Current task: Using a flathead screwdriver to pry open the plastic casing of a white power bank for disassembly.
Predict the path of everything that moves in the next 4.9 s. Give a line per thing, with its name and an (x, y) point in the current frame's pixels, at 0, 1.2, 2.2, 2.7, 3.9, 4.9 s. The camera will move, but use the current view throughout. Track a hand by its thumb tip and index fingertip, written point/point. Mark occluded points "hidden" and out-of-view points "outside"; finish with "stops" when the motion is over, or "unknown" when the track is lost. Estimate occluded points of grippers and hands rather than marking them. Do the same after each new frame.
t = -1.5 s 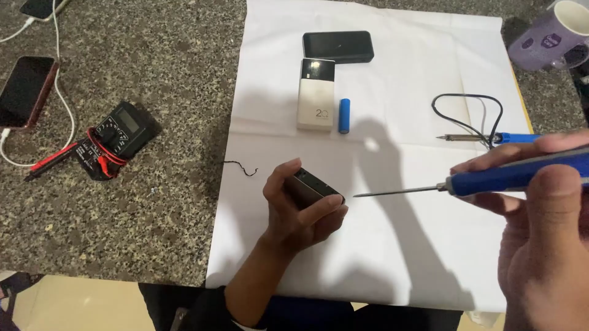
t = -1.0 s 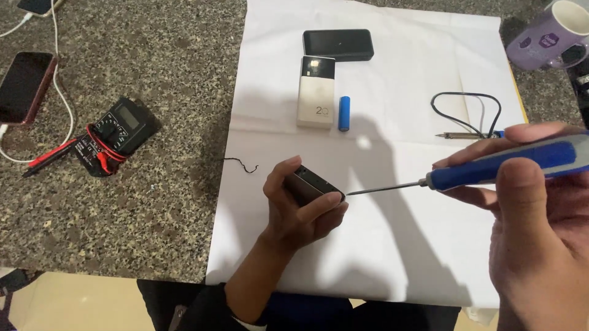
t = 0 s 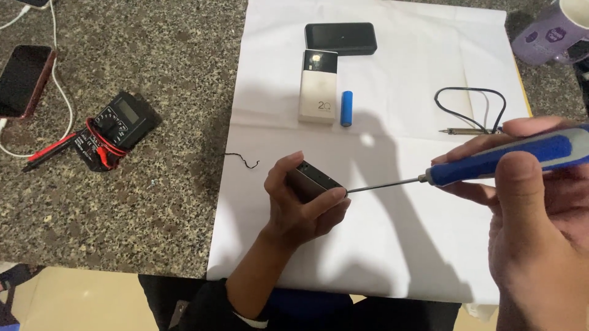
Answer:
silver-white power bank: (316, 184) (258, 173) (273, 178) (273, 180) (275, 178) (204, 211)
blue and grey screwdriver handle: (511, 160) (344, 183) (346, 171) (336, 171) (331, 176) (297, 115)
tiny black screw: hidden (318, 173) (307, 182) hidden hidden (271, 131)
left hand: (343, 196)/(343, 195) (294, 188)/(251, 153) (308, 191)/(284, 178) (311, 187)/(286, 180) (310, 183)/(288, 173) (240, 218)/(212, 207)
right hand: (515, 151)/(512, 128) (335, 185)/(334, 181) (313, 176)/(316, 194) (305, 178)/(320, 209) (306, 176)/(316, 180) (283, 121)/(294, 120)

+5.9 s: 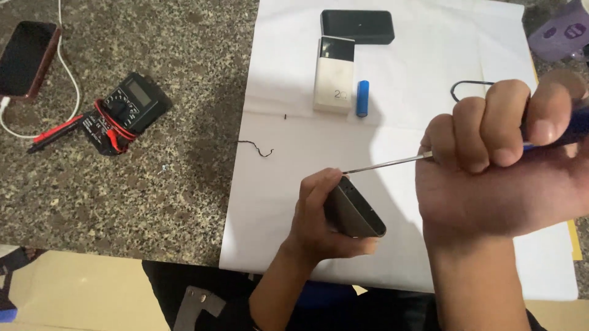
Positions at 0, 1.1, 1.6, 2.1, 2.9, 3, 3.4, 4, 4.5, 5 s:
silver-white power bank: (354, 209) (367, 209) (377, 188) (313, 192) (324, 193) stops
blue and grey screwdriver handle: (525, 138) (531, 126) (585, 122) (460, 181) (421, 245) (411, 243) (457, 256) (468, 274) (462, 270) (449, 270)
metal screwdriver shaft: (385, 165) (396, 165) (454, 158) (398, 157) (375, 176) (356, 174) (381, 197) (431, 245) (422, 244) (415, 251)
left hand: (372, 229)/(334, 177) (384, 222)/(350, 175) (387, 212)/(388, 151) (342, 220)/(359, 176) (390, 174)/(407, 192) (382, 187)/(386, 190) (272, 139)/(289, 155) (401, 223)/(415, 237) (408, 231)/(404, 235) (408, 246)/(401, 240)
right hand: (585, 121)/(533, 144) (568, 105)/(546, 125) outside (473, 168)/(453, 175) (406, 233)/(398, 222) (396, 236)/(394, 211) (446, 251)/(443, 234) (439, 269)/(440, 247) (434, 267)/(432, 247) (421, 270)/(420, 248)

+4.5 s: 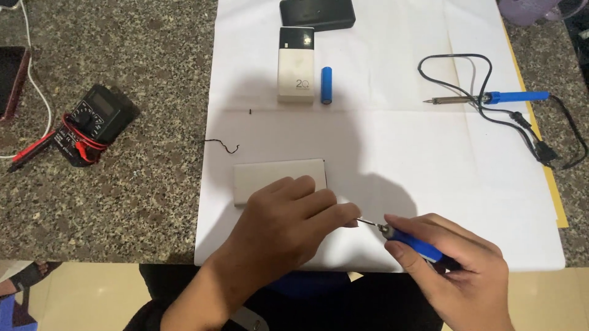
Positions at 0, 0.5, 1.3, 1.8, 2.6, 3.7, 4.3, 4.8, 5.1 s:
blue and grey screwdriver handle: (414, 245) (404, 246) (401, 259) (399, 259) (409, 264) (398, 203) (400, 208) stops
metal screwdriver shaft: (365, 222) (361, 229) (360, 244) (360, 244) (355, 242) (356, 182) (354, 187) stops
left hand: (351, 210)/(349, 215) (355, 226)/(348, 220) (350, 246)/(346, 243) (350, 244)/(351, 242) (328, 231)/(324, 236) (328, 200)/(316, 157) (333, 227)/(324, 174) stops
right hand: (388, 245)/(386, 225) (377, 249)/(377, 227) (377, 261)/(377, 240) (374, 260)/(376, 239) (387, 263)/(385, 243) (375, 198)/(375, 192) stops

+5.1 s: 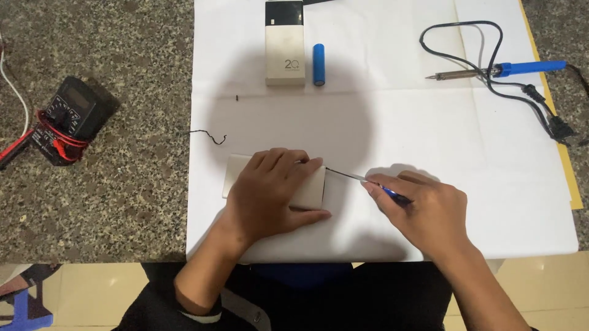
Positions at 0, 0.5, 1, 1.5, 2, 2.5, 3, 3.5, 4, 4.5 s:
blue and grey screwdriver handle: (396, 196) (397, 193) (400, 190) (407, 187) (409, 189) (408, 190) (428, 170) (343, 174) (331, 115) (260, 87)
metal screwdriver shaft: (347, 175) (348, 175) (349, 174) (353, 175) (352, 176) (351, 178) (406, 134) (294, 154) (289, 75) (216, 71)
tiny black screw: (327, 168) (327, 170) (327, 170) (328, 170) (327, 170) (328, 171) (327, 170) (297, 144) (267, 117) (237, 90)
right hand: (369, 183)/(369, 180) (372, 178)/(373, 178) (374, 177)/(370, 176) (408, 179)/(391, 177) (395, 199)/(398, 182) (393, 188)/(394, 187) (399, 169)/(402, 175) (341, 177)/(333, 170) (308, 116)/(318, 117) (262, 97)/(262, 91)

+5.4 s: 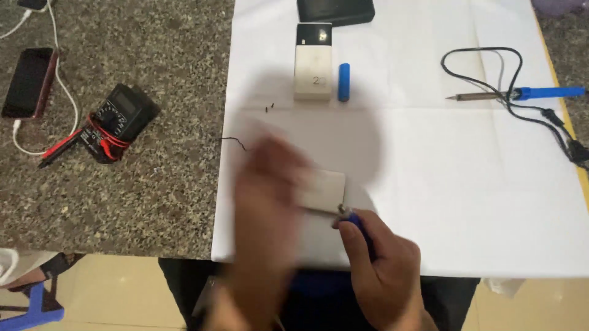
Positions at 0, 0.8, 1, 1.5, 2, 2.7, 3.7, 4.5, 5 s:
blue and grey screwdriver handle: (359, 230) (400, 267) (402, 268) (407, 269) (408, 271) (407, 274) (402, 266) (400, 276) (499, 266)
metal screwdriver shaft: hidden (384, 243) (386, 245) (385, 245) (378, 256) (374, 259) (355, 247) (362, 259) (272, 186)
left hand: (288, 174)/(302, 171) (371, 230)/(369, 229) (374, 230)/(371, 229) (373, 218)/(359, 232) (380, 246)/(362, 247) (372, 248)/(367, 249) (325, 236)/(323, 244) (344, 247)/(333, 258) (208, 194)/(252, 181)
right hand: (348, 228)/(340, 225) (387, 270)/(379, 229) (394, 269)/(381, 227) (389, 267)/(380, 233) (392, 269)/(372, 280) (383, 269)/(370, 278) (383, 269)/(371, 247) (384, 280)/(373, 256) (477, 264)/(461, 242)

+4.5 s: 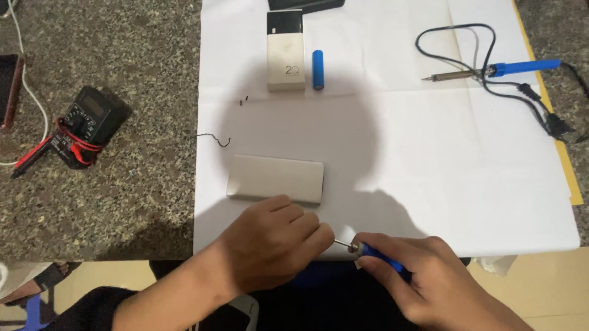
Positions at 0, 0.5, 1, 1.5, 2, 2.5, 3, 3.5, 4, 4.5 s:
blue and grey screwdriver handle: (380, 257) (478, 240) (386, 243) (399, 247) (413, 251) (413, 263) (406, 262) (406, 261) (392, 241) (379, 253)
metal screwdriver shaft: (341, 243) (245, 176) (330, 220) (339, 223) (346, 228) (357, 243) (362, 245) (355, 242) (342, 192) (329, 189)
left hand: (319, 232)/(310, 244) (177, 189)/(222, 172) (281, 204)/(290, 222) (287, 207)/(293, 224) (319, 216)/(306, 230) (335, 234)/(317, 244) (340, 237)/(318, 250) (334, 232)/(321, 247) (357, 197)/(369, 178) (353, 198)/(354, 171)
right hand: (364, 262)/(354, 240) (456, 240)/(441, 220) (358, 247)/(357, 209) (369, 245)/(369, 213) (372, 253)/(390, 225) (377, 254)/(397, 240) (396, 256)/(394, 241) (375, 267)/(384, 249) (378, 237)/(360, 227) (364, 251)/(356, 230)

